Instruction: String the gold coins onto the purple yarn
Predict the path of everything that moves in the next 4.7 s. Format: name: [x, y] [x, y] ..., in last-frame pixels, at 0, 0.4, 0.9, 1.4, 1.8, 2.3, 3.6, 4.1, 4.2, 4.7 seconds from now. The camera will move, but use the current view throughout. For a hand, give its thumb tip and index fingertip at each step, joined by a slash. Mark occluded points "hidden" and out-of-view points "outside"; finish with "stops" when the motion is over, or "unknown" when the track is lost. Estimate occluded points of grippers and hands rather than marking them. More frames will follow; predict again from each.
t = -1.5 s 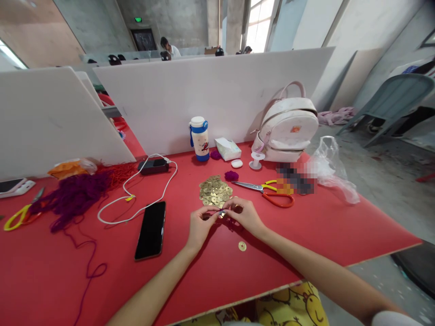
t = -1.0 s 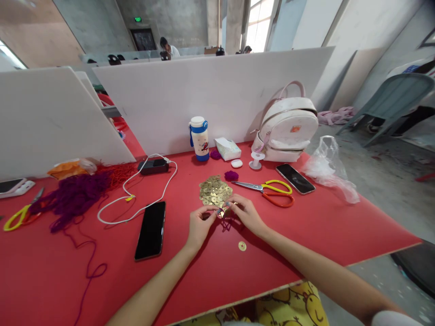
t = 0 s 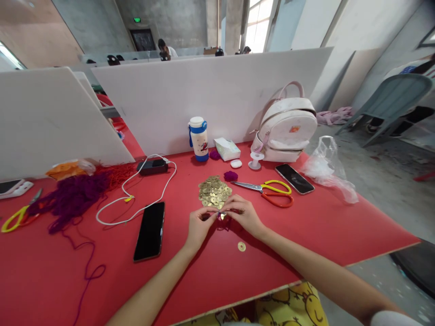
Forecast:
left hand: [219, 213]/[220, 212] [221, 214]/[221, 214] [220, 213]/[220, 214] [218, 212]/[219, 211] [218, 211]/[218, 210] [216, 209]/[216, 208] [221, 216]/[219, 214] [223, 221]/[225, 218] [223, 222]/[226, 219] [227, 223]/[230, 222]
right hand: [223, 211]/[220, 213] [223, 213]/[222, 213] [225, 209]/[225, 212] [222, 214]/[223, 214] [242, 190]/[243, 202] [221, 216]/[219, 210] [228, 204]/[229, 217] [232, 203]/[231, 214] [232, 202]/[231, 213] [236, 194]/[236, 206]

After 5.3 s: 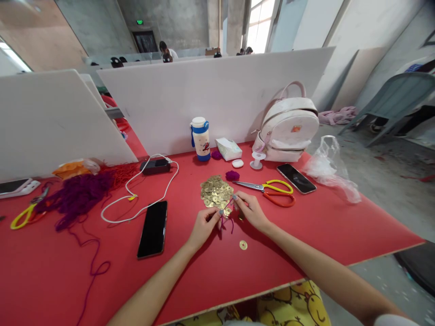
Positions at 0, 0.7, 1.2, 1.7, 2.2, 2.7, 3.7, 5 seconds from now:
purple yarn strung with gold coins: [226, 214] [218, 212] [224, 213] [222, 214] [223, 216] [225, 212] [216, 209] [225, 212]
left hand: [224, 211]/[224, 221] [217, 206]/[220, 211] [221, 213]/[224, 214] [218, 213]/[220, 215] [221, 211]/[221, 214] [222, 213]/[221, 218] [212, 206]/[213, 207] [219, 210]/[222, 208]
right hand: [234, 195]/[236, 207] [218, 219]/[219, 221] [228, 210]/[224, 214] [224, 213]/[224, 219] [222, 226]/[221, 205] [244, 184]/[244, 192] [219, 220]/[211, 213] [229, 205]/[224, 209]

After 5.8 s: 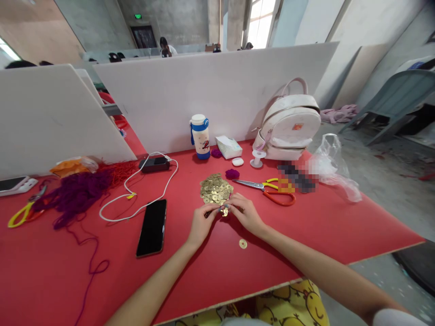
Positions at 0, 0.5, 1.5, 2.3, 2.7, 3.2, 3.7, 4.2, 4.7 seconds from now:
right hand: [227, 204]/[222, 209] [229, 200]/[225, 205] [225, 206]/[224, 207] [224, 210]/[224, 209] [225, 207]/[225, 209] [226, 205]/[225, 206] [229, 201]/[227, 203] [225, 205]/[225, 206] [238, 194]/[242, 202]

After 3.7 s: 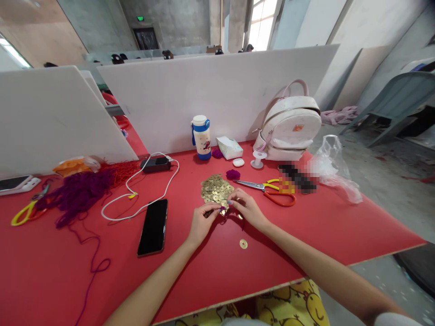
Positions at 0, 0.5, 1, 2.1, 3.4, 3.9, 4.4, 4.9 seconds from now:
right hand: [229, 201]/[228, 203] [226, 205]/[226, 206] [238, 195]/[243, 202] [220, 216]/[218, 219] [240, 192]/[241, 205] [245, 185]/[243, 180] [240, 195]/[238, 186] [218, 218]/[220, 215]

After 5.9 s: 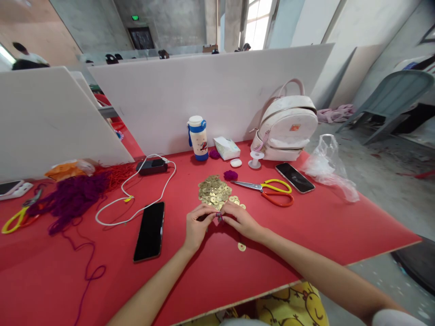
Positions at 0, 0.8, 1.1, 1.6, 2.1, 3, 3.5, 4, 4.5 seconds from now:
purple yarn strung with gold coins: [220, 216] [229, 220] [218, 215] [219, 213] [222, 212] stops
left hand: [217, 212]/[219, 212] [226, 221]/[227, 225] [212, 207]/[212, 207] [217, 211]/[218, 213] [217, 211]/[220, 208] [219, 212]/[221, 211] stops
right hand: [220, 217]/[222, 221] [240, 186]/[237, 180] [222, 213]/[218, 214] [217, 223]/[216, 229] [227, 206]/[226, 212] [229, 203]/[228, 211] [223, 209]/[221, 208] stops

